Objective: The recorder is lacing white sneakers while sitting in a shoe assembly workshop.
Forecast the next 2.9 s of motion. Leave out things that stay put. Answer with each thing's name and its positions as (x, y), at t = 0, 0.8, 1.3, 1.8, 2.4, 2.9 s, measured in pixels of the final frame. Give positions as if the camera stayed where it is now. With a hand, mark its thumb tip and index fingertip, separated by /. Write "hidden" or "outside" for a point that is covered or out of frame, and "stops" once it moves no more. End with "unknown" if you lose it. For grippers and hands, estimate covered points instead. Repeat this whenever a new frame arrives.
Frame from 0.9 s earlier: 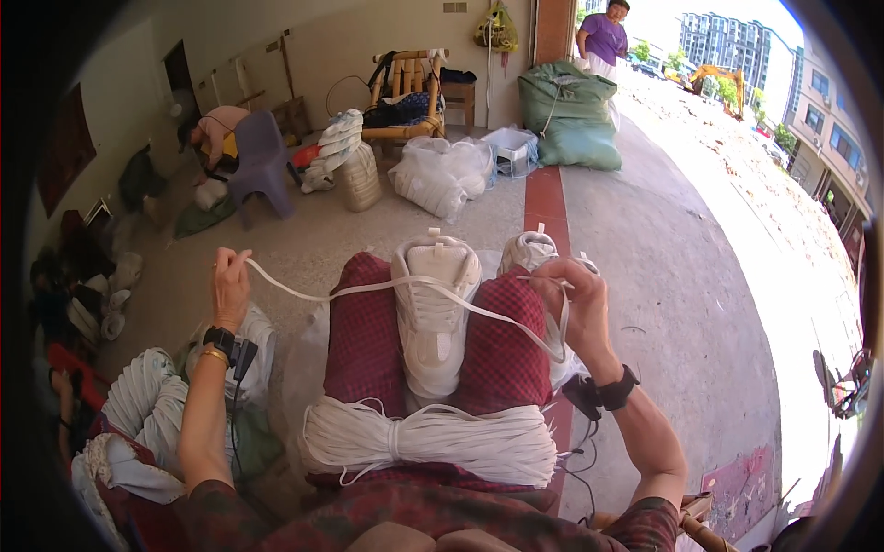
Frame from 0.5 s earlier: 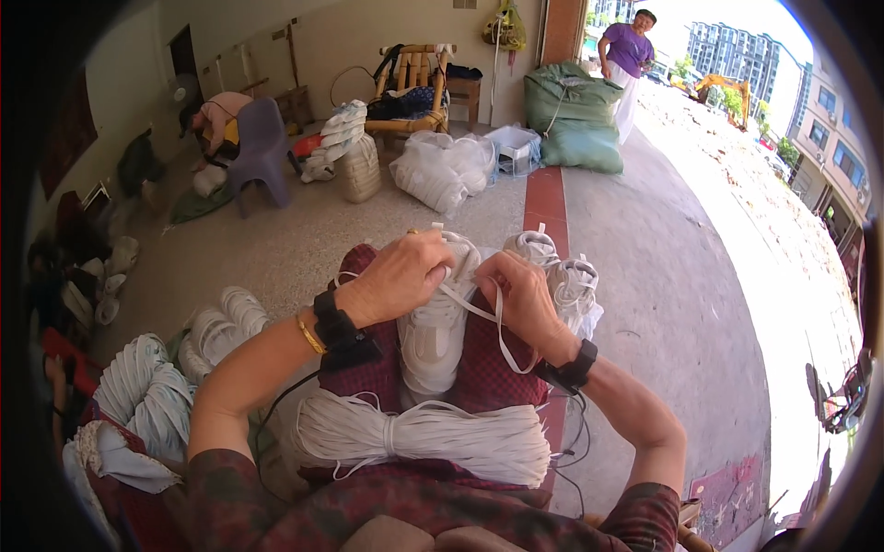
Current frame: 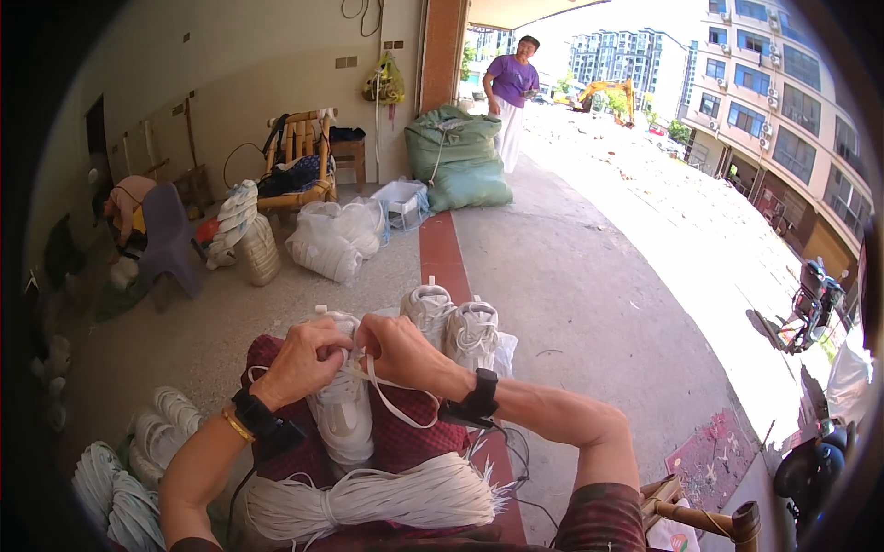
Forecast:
white shoelace: (376, 381) (393, 374) (389, 377) (385, 373) (383, 376) (289, 330)
left hand: (339, 352)/(350, 346) (347, 348)/(356, 340) (344, 348)/(353, 342) (345, 348)/(354, 339) (337, 335)/(340, 333) (187, 326)/(186, 325)
right hand: (366, 357)/(367, 343) (375, 353)/(376, 344) (376, 346)/(379, 343) (368, 351)/(372, 345) (366, 330)/(362, 329) (375, 348)/(365, 325)

